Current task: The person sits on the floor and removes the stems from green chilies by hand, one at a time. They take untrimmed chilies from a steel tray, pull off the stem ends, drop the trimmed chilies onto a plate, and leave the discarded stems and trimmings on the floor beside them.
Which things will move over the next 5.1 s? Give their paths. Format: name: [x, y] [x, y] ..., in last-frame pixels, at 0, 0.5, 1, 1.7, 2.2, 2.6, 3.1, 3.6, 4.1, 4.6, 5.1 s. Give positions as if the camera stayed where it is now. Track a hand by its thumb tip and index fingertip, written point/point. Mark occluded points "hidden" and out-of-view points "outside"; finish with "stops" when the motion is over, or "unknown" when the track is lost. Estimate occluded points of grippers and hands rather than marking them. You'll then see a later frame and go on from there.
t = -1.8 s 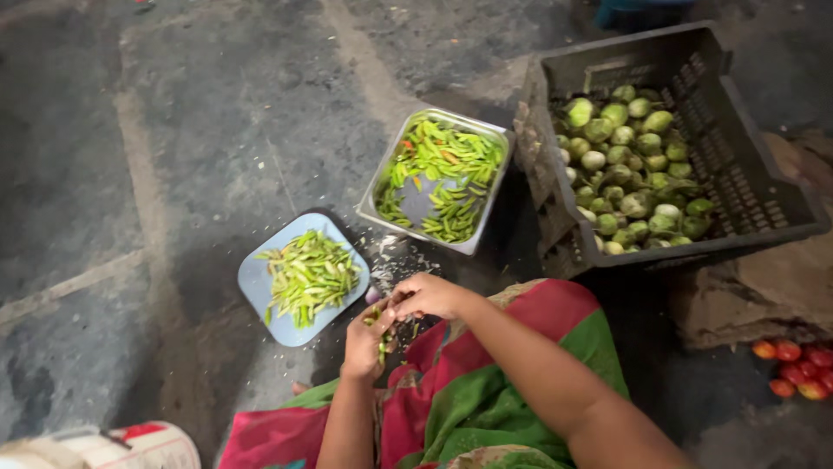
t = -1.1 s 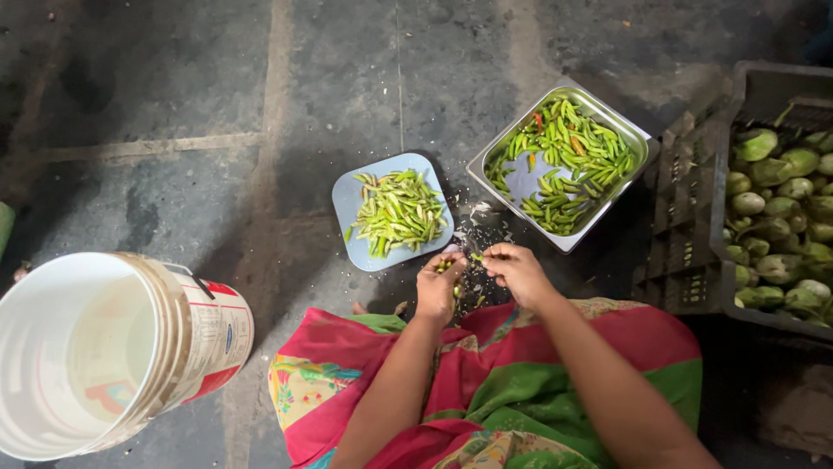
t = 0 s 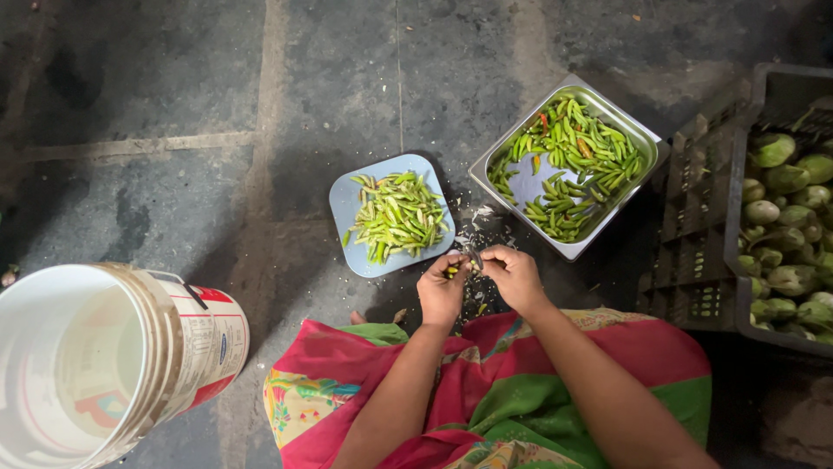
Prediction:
handful of green chilies: [450, 271] [452, 266] [449, 263] [469, 302] [468, 298] [458, 288] [448, 257] [446, 257] [446, 256] [443, 249] [442, 223]
green chili: hidden hidden hidden [471, 266] [471, 261] [479, 250] [469, 247] [470, 244] [469, 246] [464, 242] [462, 218]
left hand: [468, 266]/[465, 260] [465, 260]/[463, 256] [460, 259]/[456, 260] [477, 277]/[483, 266] [477, 270]/[489, 269] [465, 261]/[465, 253] [469, 252]/[465, 246] [466, 250]/[466, 243] [462, 247]/[463, 242] [459, 244]/[456, 239] [461, 220]/[461, 221]
right hand: [483, 263]/[479, 260] [480, 256]/[478, 255] [468, 253]/[468, 256] [485, 271]/[480, 264] [482, 265]/[482, 261] [492, 246]/[489, 241] [479, 255]/[479, 250] [477, 248]/[475, 242] [476, 243]/[474, 242] [469, 248]/[463, 242] [468, 209]/[464, 210]

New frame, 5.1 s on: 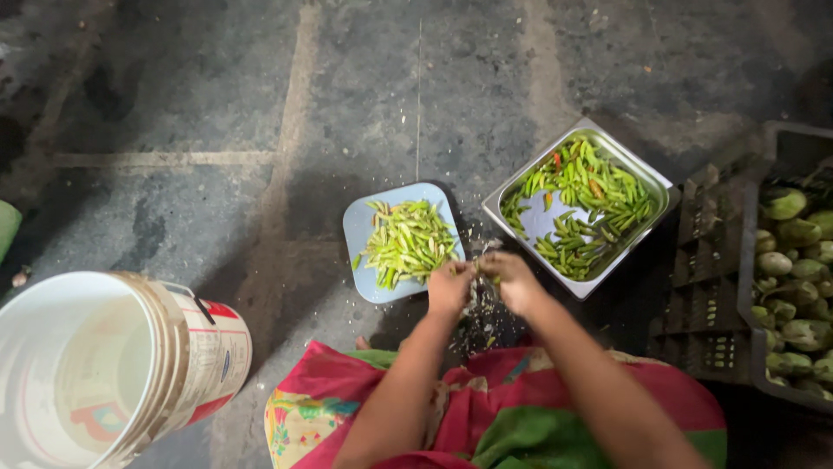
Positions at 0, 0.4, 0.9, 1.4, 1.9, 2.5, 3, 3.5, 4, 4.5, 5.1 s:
handful of green chilies: [456, 271] [445, 281] [461, 314] [455, 306] [453, 305] [456, 305] [457, 303] [456, 297] [456, 296] [455, 289] [406, 251]
green chili: [476, 268] [498, 257] hidden hidden hidden hidden hidden hidden hidden hidden hidden
orange-red chili: hidden hidden [483, 308] [483, 296] [480, 296] [483, 294] [482, 297] [480, 291] [481, 287] [480, 280] [416, 238]
left hand: [475, 270]/[474, 271] [451, 248]/[461, 244] [477, 315]/[474, 312] [481, 303]/[480, 298] [476, 300]/[472, 291] [475, 297]/[473, 293] [473, 301]/[471, 297] [472, 294]/[469, 292] [469, 291]/[468, 292] [471, 288]/[470, 284] [420, 241]/[418, 236]
right hand: [483, 260]/[479, 260] [490, 234]/[489, 242] [491, 312]/[488, 305] [493, 302]/[493, 296] [489, 298]/[485, 293] [489, 295]/[486, 293] [485, 296]/[484, 297] [485, 294]/[481, 295] [485, 294]/[483, 289] [485, 286]/[483, 280] [423, 228]/[418, 224]

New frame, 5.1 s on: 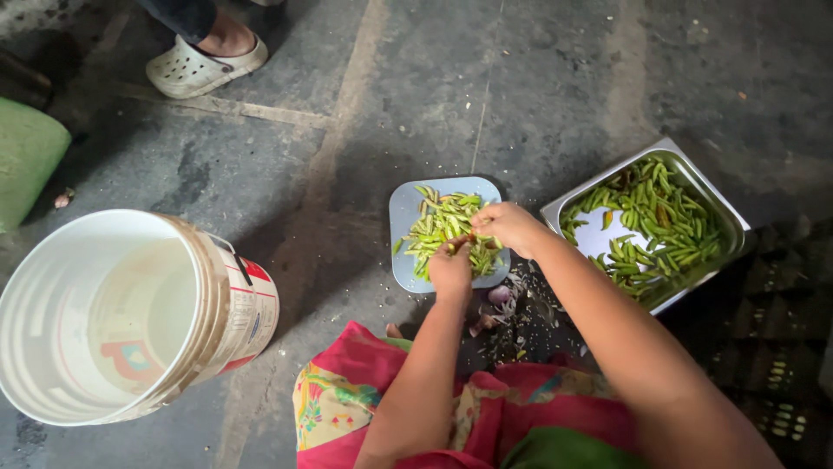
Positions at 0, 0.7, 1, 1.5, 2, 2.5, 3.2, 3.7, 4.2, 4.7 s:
handful of green chilies: [452, 250] [485, 330] [485, 340] [497, 332] [502, 320] [510, 309] [498, 303] [491, 308] [497, 291] [504, 288]
green chili: hidden hidden [498, 357] [542, 325] [526, 311] [532, 302] [519, 298] [515, 300] [521, 281] [523, 278]
left hand: [469, 242]/[468, 237] [467, 283]/[492, 304] [456, 304]/[489, 319] [520, 324]/[519, 313] [521, 319]/[520, 309] [530, 307]/[524, 297] [521, 294]/[516, 286] [515, 303]/[512, 294] [516, 284]/[517, 280] [523, 283]/[520, 276]
right hand: [475, 229]/[469, 223] [529, 367]/[527, 356] [503, 374]/[511, 360] [552, 331]/[545, 318] [534, 318]/[535, 307] [540, 303]/[537, 296] [530, 295]/[526, 291] [520, 307]/[520, 298] [534, 291]/[530, 280] [531, 282]/[531, 270]

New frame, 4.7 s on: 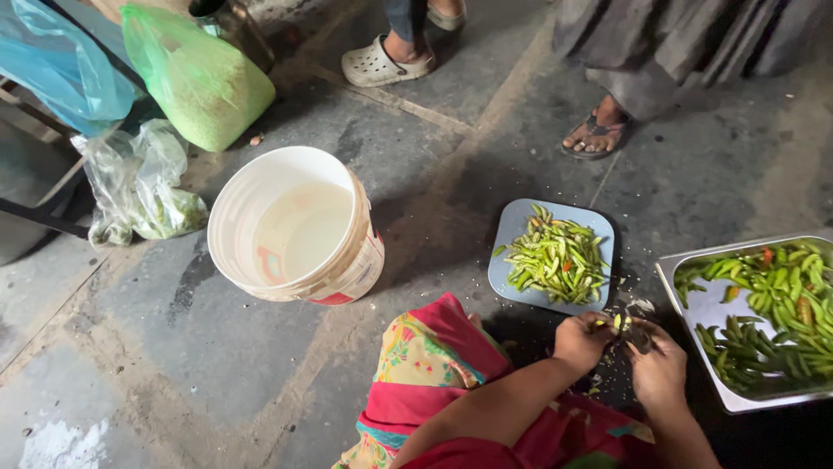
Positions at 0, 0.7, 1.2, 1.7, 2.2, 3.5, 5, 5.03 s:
handful of green chilies: [596, 324] [595, 356] [562, 358] [567, 367] [574, 341] [586, 320] [567, 348] [569, 358]
green chili: [620, 323] [612, 363] [605, 380] hidden hidden hidden hidden hidden
green chili: hidden hidden hidden [586, 357] [606, 347] [607, 324] [627, 370] [623, 376]
left hand: [619, 326]/[617, 318] [615, 369]/[599, 356] [570, 322]/[580, 339] [574, 338]/[580, 347] [600, 346]/[599, 337] [600, 319]/[596, 319] [578, 327]/[580, 334] [582, 336]/[585, 342]
right hand: [627, 333]/[630, 321] [606, 371]/[600, 358] [576, 381]/[580, 369] [588, 367]/[587, 363] [611, 353]/[611, 348] [613, 329]/[611, 329] [633, 343]/[620, 343] [631, 346]/[617, 345]

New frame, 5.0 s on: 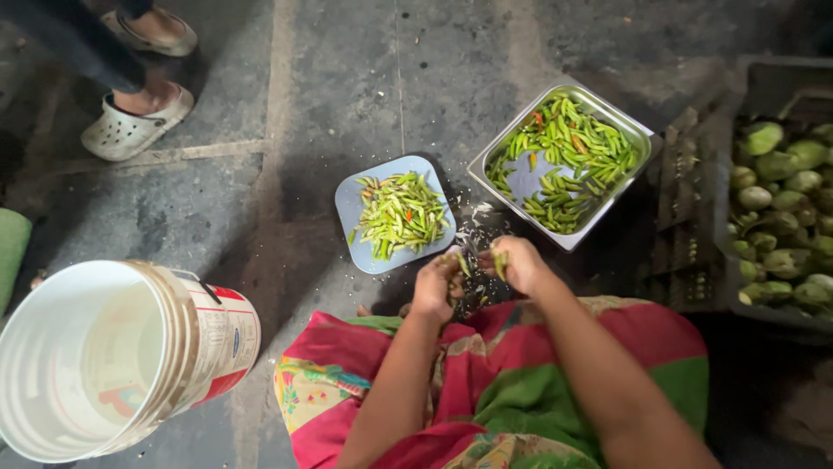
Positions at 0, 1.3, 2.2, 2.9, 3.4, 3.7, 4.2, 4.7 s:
handful of green chilies: [454, 280] [442, 270] [446, 270] [443, 268] [444, 270] [444, 267] [443, 253] [384, 231]
green chili: [463, 264] [468, 272] [467, 260] [463, 258] [464, 261] [464, 259] [458, 240] hidden
left hand: [453, 257]/[458, 259] [463, 263]/[463, 267] [463, 267]/[461, 259] [462, 261]/[460, 255] [463, 261]/[461, 256] [460, 257]/[458, 253] [456, 242]/[458, 245] [389, 213]/[390, 213]
right hand: [491, 239]/[483, 245] [476, 278]/[479, 267] [473, 264]/[472, 259] [476, 255]/[473, 253] [471, 261]/[471, 259] [470, 258]/[469, 258] [464, 241]/[461, 240] [400, 196]/[392, 187]

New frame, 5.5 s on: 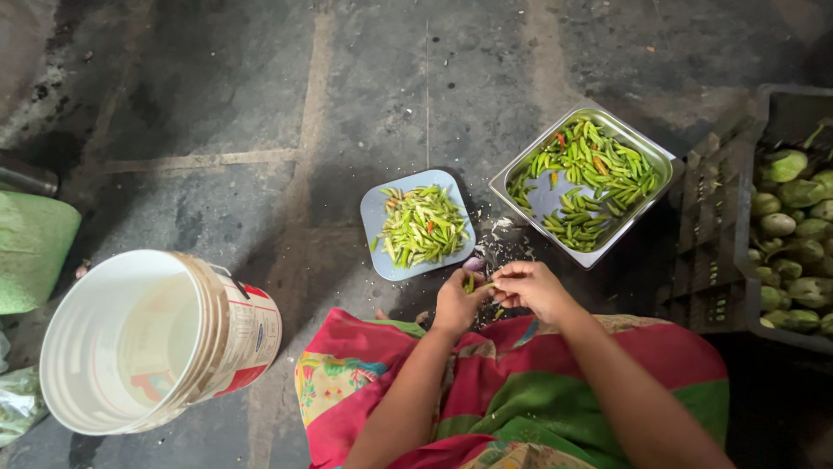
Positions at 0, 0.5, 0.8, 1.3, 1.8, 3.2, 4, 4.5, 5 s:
green chili: [487, 283] [491, 273] [488, 272] [487, 268] [485, 268] [498, 297] hidden hidden hidden
green chili: hidden hidden hidden hidden hidden hidden [492, 270] [487, 268] [472, 266]
left hand: [489, 289]/[480, 282] [484, 276]/[482, 267] [487, 275]/[483, 270] [481, 273]/[481, 267] [479, 269]/[479, 266] [493, 283]/[493, 285] [483, 275]/[483, 271] [482, 273]/[479, 271] [471, 270]/[471, 264]
right hand: [501, 280]/[496, 280] [502, 273]/[502, 273] [495, 280]/[496, 271] [496, 271]/[492, 268] [492, 266]/[489, 266] [495, 264]/[481, 280] [501, 270]/[497, 267] [494, 274]/[494, 272] [483, 268]/[482, 263]

